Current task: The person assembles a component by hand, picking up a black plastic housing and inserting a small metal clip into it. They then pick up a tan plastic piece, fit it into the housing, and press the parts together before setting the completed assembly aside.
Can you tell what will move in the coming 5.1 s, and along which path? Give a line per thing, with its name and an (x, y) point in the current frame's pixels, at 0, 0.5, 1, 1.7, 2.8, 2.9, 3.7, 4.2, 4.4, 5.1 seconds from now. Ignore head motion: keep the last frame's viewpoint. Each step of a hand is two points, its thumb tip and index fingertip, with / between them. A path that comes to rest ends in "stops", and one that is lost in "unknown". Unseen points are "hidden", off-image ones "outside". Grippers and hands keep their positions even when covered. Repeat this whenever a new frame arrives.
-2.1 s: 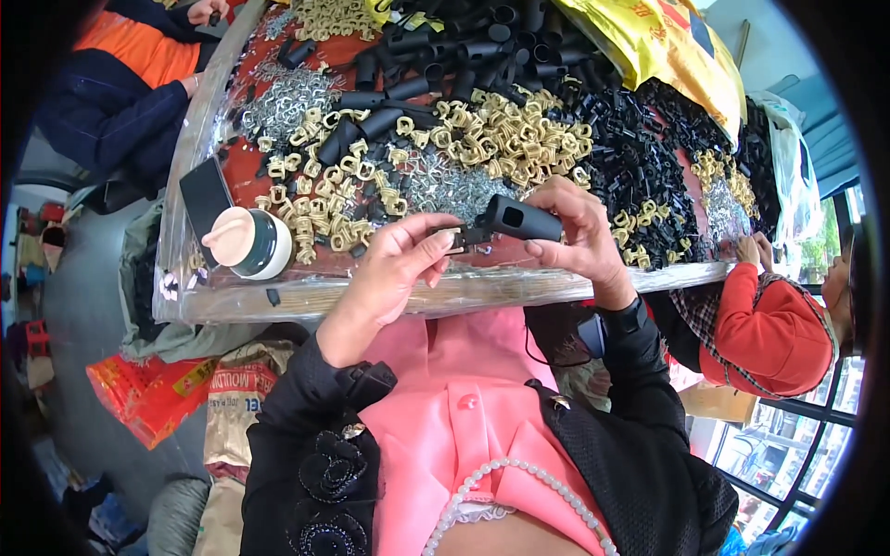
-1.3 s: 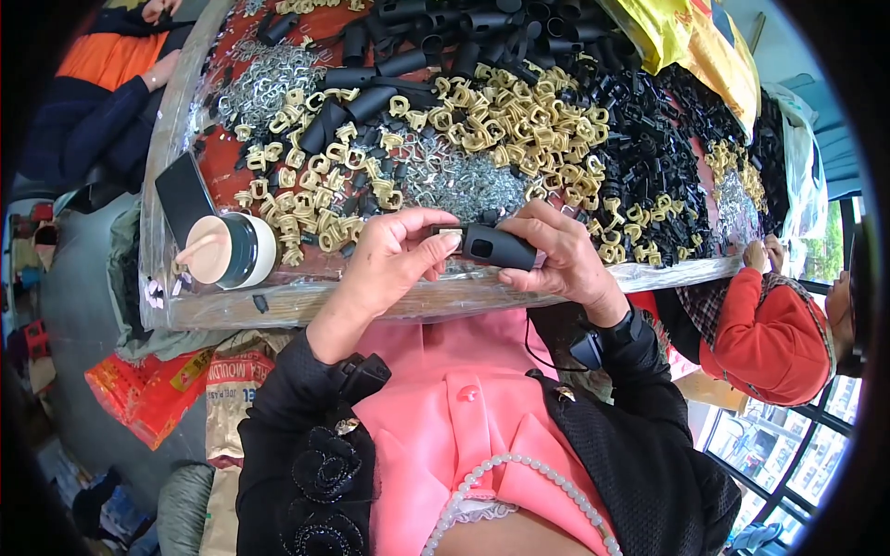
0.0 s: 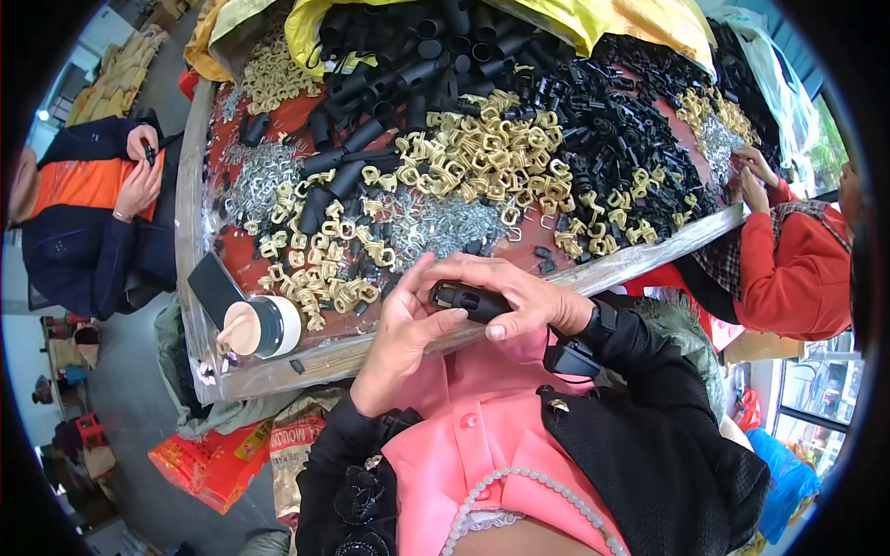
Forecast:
black plastic tube with slot: (473, 302) (495, 305) (478, 340) (671, 360) hidden hidden hidden hidden hidden hidden
small black plastic housing: hidden hidden hidden hidden hidden hidden (505, 245) (420, 279) (417, 280) (432, 284)
left hand: (463, 315)/(435, 254) (476, 315)/(460, 264) (449, 268)/(464, 231) (471, 256)/(448, 218) (530, 249)/(530, 240) (534, 245)/(535, 238) (518, 251)/(523, 232) (440, 284)/(436, 264) (438, 287)/(435, 269) (453, 289)/(453, 278)
right hand: (492, 349)/(429, 274) (504, 334)/(466, 290) (480, 384)/(454, 336) (656, 365)/(660, 343) (574, 186)/(581, 175) (582, 188)/(591, 178) (523, 244)/(522, 230) (526, 229)/(522, 221) (513, 238)/(511, 231) (509, 232)/(511, 229)

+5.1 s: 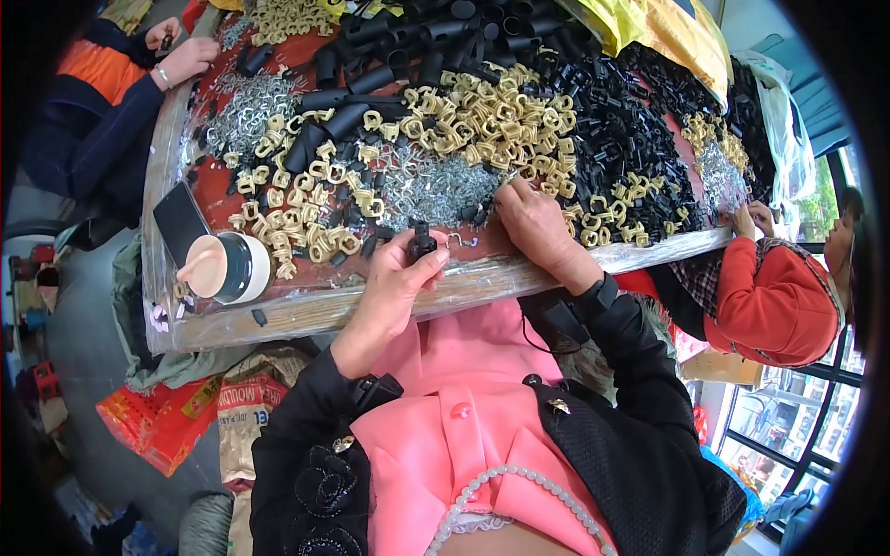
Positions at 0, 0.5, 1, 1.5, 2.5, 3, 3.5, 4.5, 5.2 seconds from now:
small black plastic housing: (421, 243) (455, 230) (444, 224) (456, 232) (448, 234) (451, 228) (462, 232) (464, 238) (394, 253)
small metal spring: hidden (480, 222) (462, 219) hidden hidden (470, 225) hidden hidden hidden
left hand: (444, 252)/(443, 240) (472, 237)/(466, 231) (459, 224)/(448, 216) (467, 237)/(461, 218) (463, 229)/(456, 225) (457, 230)/(466, 227) (444, 230)/(467, 226) (458, 253)/(469, 240) (379, 258)/(392, 250)
right hand: (504, 206)/(506, 203) (490, 217)/(487, 226) (473, 216)/(466, 230) (476, 216)/(474, 231) (473, 223)/(469, 237) (479, 236)/(474, 239) (482, 258)/(477, 247) (456, 260)/(454, 253) (404, 171)/(412, 168)

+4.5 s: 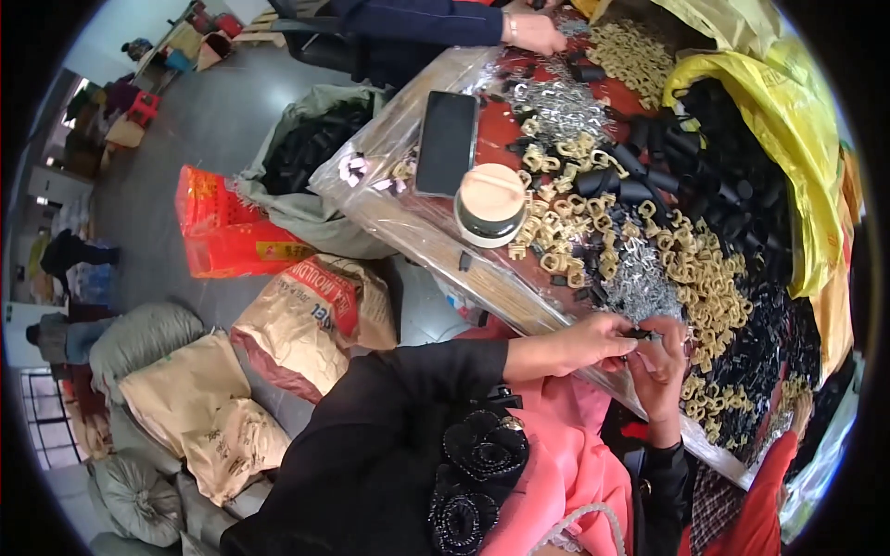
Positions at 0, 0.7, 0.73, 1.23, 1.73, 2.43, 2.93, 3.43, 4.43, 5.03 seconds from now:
small black plastic housing: (638, 334) (591, 304) (593, 302) (607, 284) (614, 304) (622, 311) (625, 309) (626, 327) (625, 326) (627, 335)
U-shaped metal clip: hidden hidden hidden hidden hidden hidden (636, 321) (636, 337) (646, 340) hidden
left hand: (632, 341)/(636, 337) (582, 299)/(590, 300) (583, 298)/(591, 300) (595, 284)/(602, 285) (602, 299)/(615, 297) (607, 310)/(619, 310) (613, 299)/(624, 309) (615, 324)/(624, 323) (613, 330)/(621, 323) (614, 333)/(622, 329)
right hand: (630, 345)/(635, 340) (630, 252)/(636, 255) (632, 253)/(638, 255) (637, 269)/(639, 268) (628, 311)/(626, 299) (624, 313)/(620, 309) (641, 328)/(639, 331) (646, 340)/(639, 346) (650, 349)/(652, 341) (603, 368)/(626, 339)

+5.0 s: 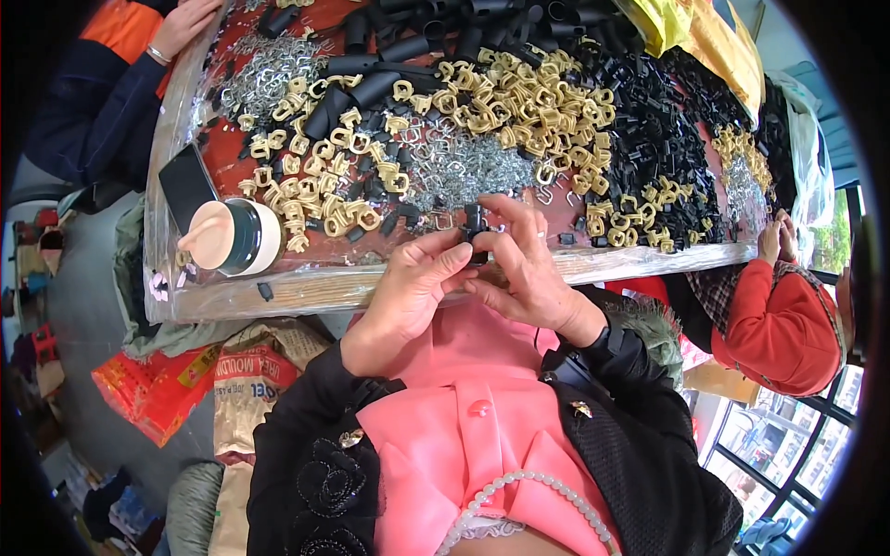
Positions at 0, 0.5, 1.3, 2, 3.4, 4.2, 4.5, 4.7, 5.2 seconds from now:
right hand: (474, 285)/(473, 244) (484, 297)/(480, 246) (542, 208)/(546, 201) (546, 205)/(550, 196) (496, 229)/(502, 231) (503, 237)/(504, 238) (498, 245)/(505, 240) (497, 252)/(505, 243) (476, 262)/(486, 250)

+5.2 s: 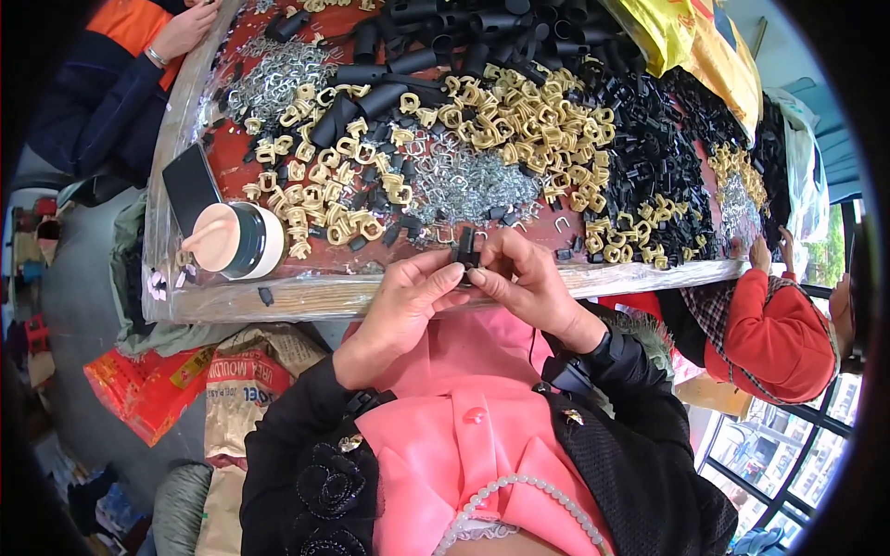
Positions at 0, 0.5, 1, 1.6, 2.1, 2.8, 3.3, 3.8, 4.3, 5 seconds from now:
small black plastic housing: (467, 257) (388, 252) (447, 248) (476, 272) (480, 263) (477, 261) (484, 258) (473, 255) (466, 248) (466, 243)
tan plastic piece: hidden hidden (463, 256) (476, 264) (482, 259) (472, 258) (481, 264) (472, 259) (465, 254) (467, 250)
left hand: (452, 266)/(469, 257) (376, 266)/(390, 251) (431, 261)/(445, 246) (465, 269)/(476, 261) (464, 265)/(475, 266) (468, 270)/(480, 264) (462, 259)/(477, 254) (457, 255)/(475, 257) (451, 253)/(468, 253) (456, 252)/(470, 245)
right hand: (480, 276)/(489, 264) (415, 197)/(404, 184) (474, 255)/(476, 249) (481, 247)/(484, 255) (490, 235)/(492, 255) (478, 255)/(489, 251) (483, 247)/(496, 247) (532, 218)/(537, 208) (558, 210)/(565, 201) (550, 200)/(557, 188)

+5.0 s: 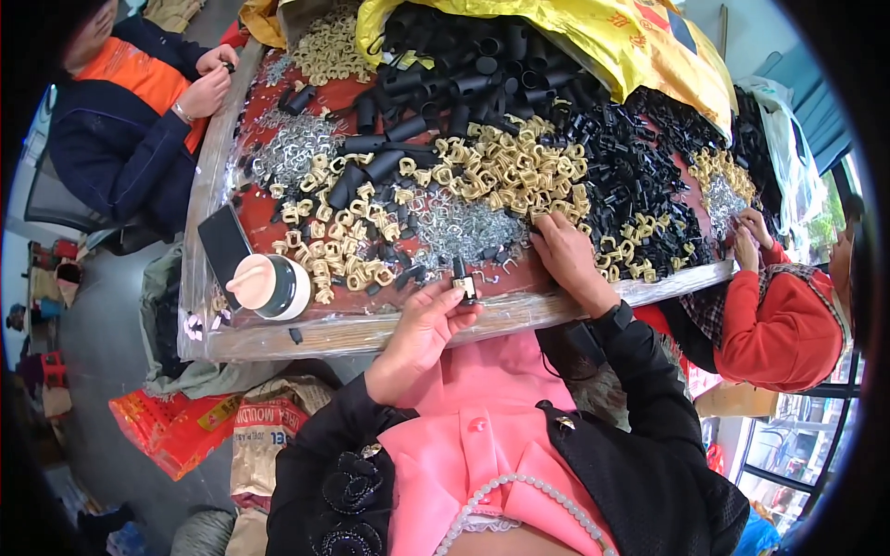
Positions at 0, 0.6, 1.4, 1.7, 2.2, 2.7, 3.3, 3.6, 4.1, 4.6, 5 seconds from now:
small black plastic housing: (463, 282) (472, 269) (480, 281) (482, 300) (456, 282) (449, 284) (468, 307) (470, 316) (469, 318) hidden hidden
tan plastic piece: (464, 288) (475, 278) (477, 292) (469, 290) (456, 288) (451, 290) (458, 303) (470, 314) hidden hidden hidden
small black plastic cap: hidden (495, 266) (480, 283) (469, 285) (451, 286) (445, 288) (459, 309) hidden hidden hidden hidden
black plastic tube with slot: hidden hidden hidden hidden hidden (483, 100) (523, 291) (509, 317) (500, 320) (502, 324) (510, 309)
left hand: (455, 290)/(467, 283) (466, 284)/(472, 272) (472, 295)/(480, 283) (473, 296)/(487, 296) (442, 287)/(456, 282) (437, 289)/(450, 277) (459, 313)/(466, 289) (473, 324)/(476, 305) (479, 316)/(484, 303) (479, 315)/(482, 292) (497, 320)/(497, 283)
right hand: (538, 237)/(542, 226) (506, 269)/(503, 282) (489, 290)/(492, 273) (490, 302)/(491, 281) (495, 152)/(493, 138) (479, 119)/(479, 87) (514, 319)/(502, 268) (502, 341)/(492, 301) (488, 344)/(483, 300) (504, 369)/(467, 293) (504, 339)/(487, 291)

